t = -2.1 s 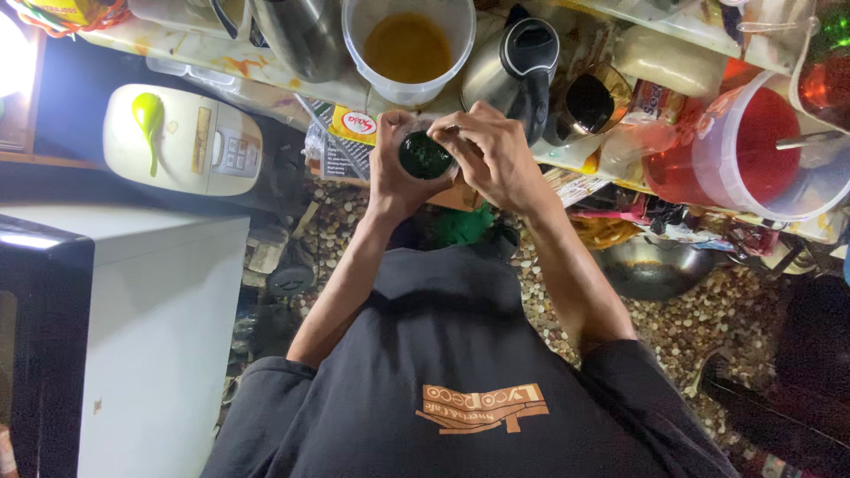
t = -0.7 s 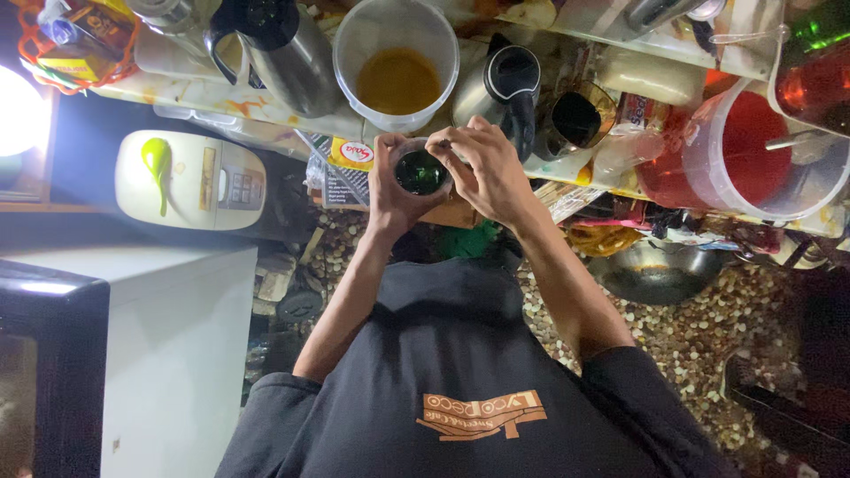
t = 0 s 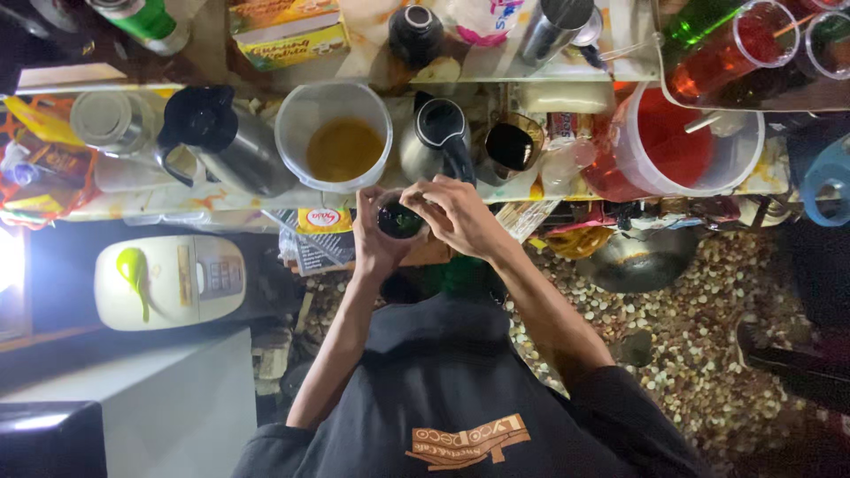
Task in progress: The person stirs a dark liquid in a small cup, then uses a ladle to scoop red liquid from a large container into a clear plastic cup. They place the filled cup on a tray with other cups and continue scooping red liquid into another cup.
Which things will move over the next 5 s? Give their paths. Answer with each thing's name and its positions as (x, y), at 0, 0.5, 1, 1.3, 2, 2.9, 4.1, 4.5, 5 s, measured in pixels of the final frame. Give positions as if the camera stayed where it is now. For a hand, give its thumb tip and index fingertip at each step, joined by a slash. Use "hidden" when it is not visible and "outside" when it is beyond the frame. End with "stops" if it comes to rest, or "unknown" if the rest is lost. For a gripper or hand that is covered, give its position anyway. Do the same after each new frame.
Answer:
clear plastic cup of dark green drink: (398, 218) (407, 213) (407, 213) (407, 213) (408, 209) (415, 213) stops
long metal spoon: (409, 202) (422, 197) (415, 195) (418, 196) (420, 195) (428, 198) (433, 198) (434, 194) (428, 198)
left hand: (428, 226)/(390, 192) (436, 226)/(393, 186) (437, 225)/(396, 185) (437, 226)/(397, 187) (436, 223)/(398, 185) (441, 230)/(405, 187) stops
right hand: (409, 206)/(402, 196) (420, 198)/(418, 190) (418, 201)/(413, 190) (419, 205)/(415, 195) (420, 202)/(414, 190) (426, 202)/(422, 190) (431, 206)/(425, 198) (432, 200)/(429, 189) (430, 206)/(424, 198)

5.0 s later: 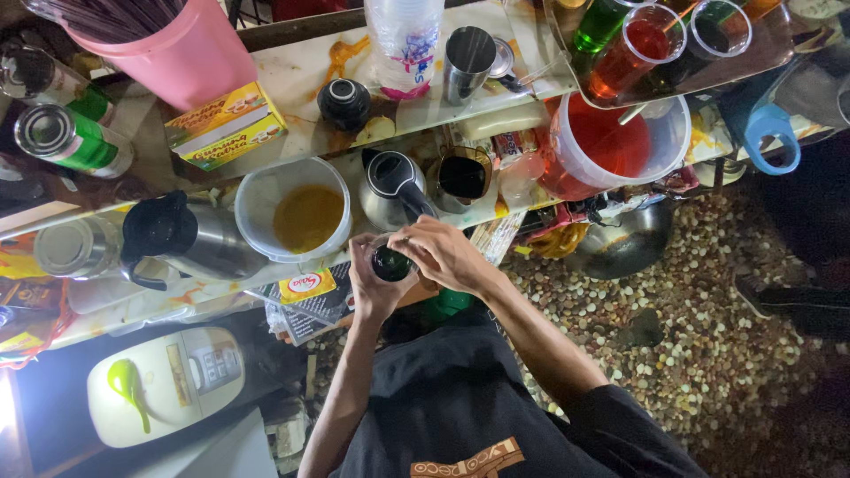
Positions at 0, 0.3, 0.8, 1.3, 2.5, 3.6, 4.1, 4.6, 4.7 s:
clear plastic cup of dark green drink: (390, 262) (389, 259) (384, 256) (385, 252) (384, 248) (383, 248) (383, 246) stops
long metal spoon: (398, 243) (401, 244) (394, 235) (396, 232) (392, 226) (390, 232) (392, 226) stops
left hand: (421, 267)/(378, 238) (417, 268)/(375, 237) (411, 265)/(368, 234) (413, 259)/(372, 230) (411, 253)/(368, 226) (411, 258)/(371, 225) (410, 256)/(368, 225) (410, 253)/(367, 222) (409, 246)/(369, 217)
right hand: (402, 250)/(394, 245) (401, 252)/(396, 244) (394, 242)/(391, 235) (399, 239)/(393, 230) (395, 231)/(390, 224) (394, 235)/(387, 230) (399, 226)/(395, 220) (397, 218)/(394, 210) (388, 227)/(381, 219)

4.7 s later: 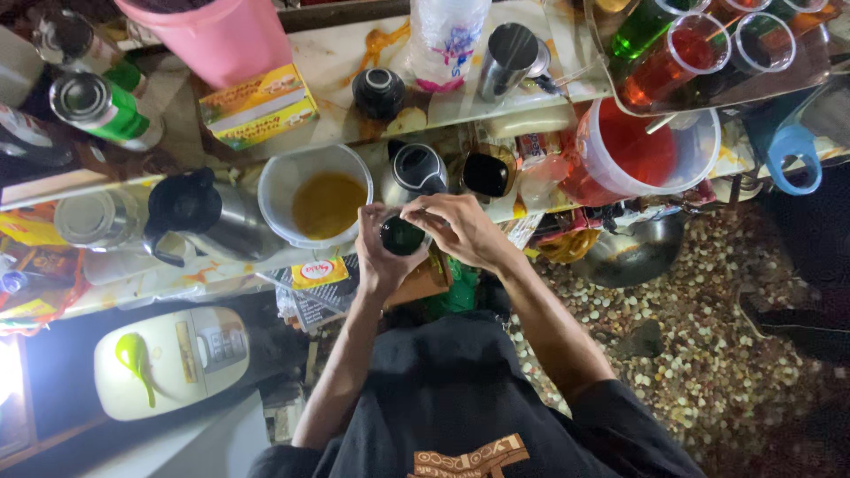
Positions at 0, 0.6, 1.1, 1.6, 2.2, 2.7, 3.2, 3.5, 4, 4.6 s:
clear plastic cup of dark green drink: (401, 234) (400, 227) (395, 221) (392, 225) (392, 233) (390, 232) (363, 234) (363, 234) (430, 237) (527, 225)
long metal spoon: (413, 214) (411, 200) (430, 208) (408, 205) (400, 213) (408, 219) (396, 228) (403, 229) (504, 219) (626, 206)
left hand: (425, 241)/(389, 209) (424, 241)/(393, 205) (420, 230)/(377, 199) (426, 231)/(374, 200) (422, 237)/(374, 209) (420, 241)/(372, 210) (390, 236)/(344, 215) (389, 240)/(337, 217) (452, 250)/(415, 213) (542, 246)/(524, 197)
right hand: (410, 220)/(403, 212) (412, 204)/(409, 199) (437, 203)/(430, 198) (402, 210)/(398, 203) (401, 221)/(396, 214) (405, 226)/(396, 218) (424, 224)/(410, 218) (439, 227)/(428, 224) (543, 214)/(532, 210) (690, 214)/(674, 203)

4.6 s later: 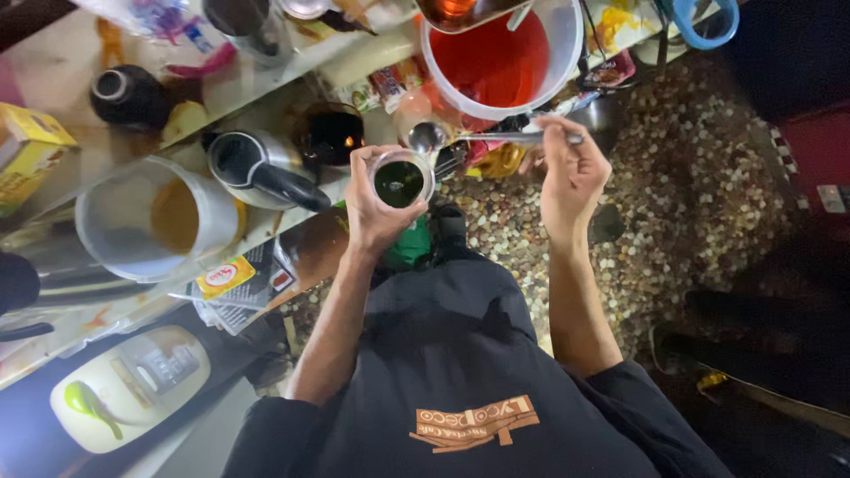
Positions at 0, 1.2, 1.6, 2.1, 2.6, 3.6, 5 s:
clear plastic cup of dark green drink: (400, 182) (478, 159) (472, 155) (451, 159) (445, 147) (407, 173) (196, 299)
long metal spoon: (489, 137) (466, 123) (463, 114) (435, 121) (422, 115) (369, 144) (150, 301)
metal ladle: (519, 16) (506, 36) (497, 72) (505, 76) (501, 94) (479, 124) (205, 225)
left hand: (424, 199)/(386, 153) (499, 177)/(477, 134) (494, 173)/(475, 128) (469, 177)/(441, 132) (463, 159)/(437, 121) (435, 180)/(398, 150) (220, 284)/(166, 292)
right hand: (554, 130)/(538, 120) (501, 59)/(486, 14) (501, 64)/(497, 55) (527, 83)/(520, 79) (546, 152)/(536, 119) (545, 172)/(536, 151) (227, 191)/(231, 188)

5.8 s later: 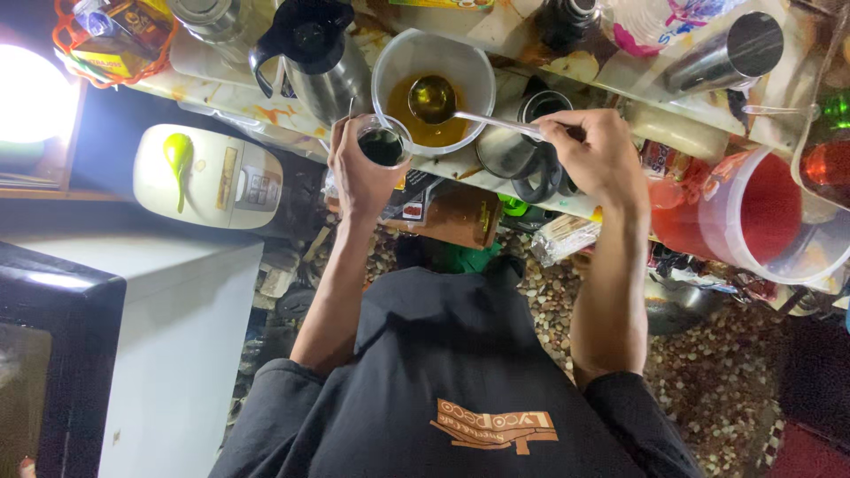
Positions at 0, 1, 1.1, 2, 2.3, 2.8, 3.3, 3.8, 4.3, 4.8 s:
clear plastic cup of dark green drink: (384, 143) (365, 131) (363, 132) (378, 155) (379, 149) (390, 136) (388, 131) (380, 135) (378, 144) (394, 161)
long metal spoon: (352, 108) (320, 97) (319, 98) (348, 125) (349, 116) (359, 102) (349, 97) (341, 103) (336, 116) (370, 113)
metal ladle: (481, 118) (415, 130) (417, 133) (441, 123) (449, 118) (484, 104) (448, 123) (456, 120) (450, 114) (445, 118)
left hand: (408, 152)/(373, 118) (404, 133)/(353, 107) (404, 133)/(351, 112) (408, 160)/(369, 134) (406, 161)/(365, 127) (415, 147)/(381, 118) (421, 137)/(369, 111) (419, 142)/(373, 113) (420, 156)/(373, 120) (428, 194)/(406, 134)
right hand: (550, 127)/(542, 123) (497, 180)/(478, 147) (499, 185)/(483, 154) (464, 108)/(464, 108) (485, 115)/(485, 113) (555, 117)/(542, 113) (517, 148)/(508, 130) (527, 141)/(516, 133) (475, 108)/(471, 104) (456, 117)/(458, 107)

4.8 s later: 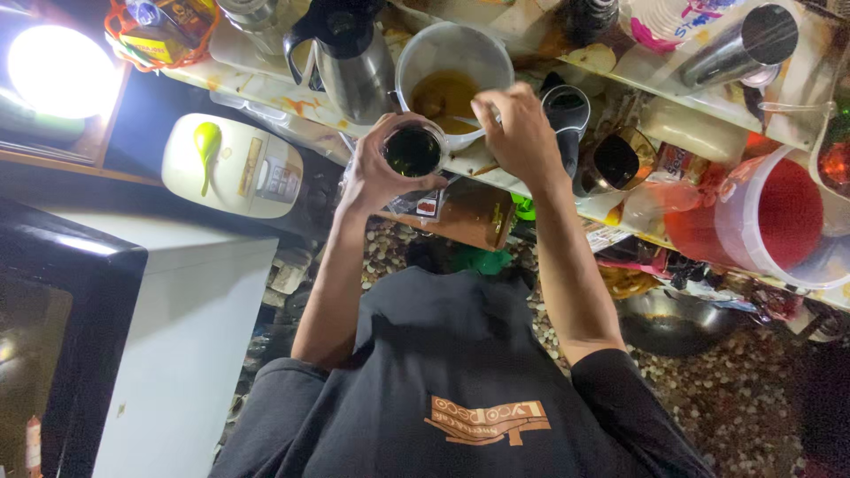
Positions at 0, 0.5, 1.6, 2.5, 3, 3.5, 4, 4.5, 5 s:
clear plastic cup of dark green drink: (413, 150) (434, 179) (448, 177) (505, 195) (547, 204) (564, 212) (564, 221) (567, 226) (572, 228)
long metal spoon: (393, 102) (429, 132) (462, 152) (539, 185) (583, 201) (606, 216) (605, 222) (612, 229) (618, 232)
left hand: (444, 184)/(426, 124) (460, 214)/(432, 139) (477, 201)/(457, 148) (521, 224)/(521, 175) (556, 238)/(570, 186) (570, 246)/(589, 198) (569, 254)/(587, 207) (568, 260)/(588, 211) (576, 260)/(595, 212)
right hand: (475, 112)/(477, 103) (432, 128)/(429, 118) (463, 161)/(459, 151) (537, 190)/(539, 180) (579, 205)/(583, 195) (599, 223)/(604, 208) (596, 228)/(604, 218) (599, 228)/(605, 224) (605, 235)/(611, 229)

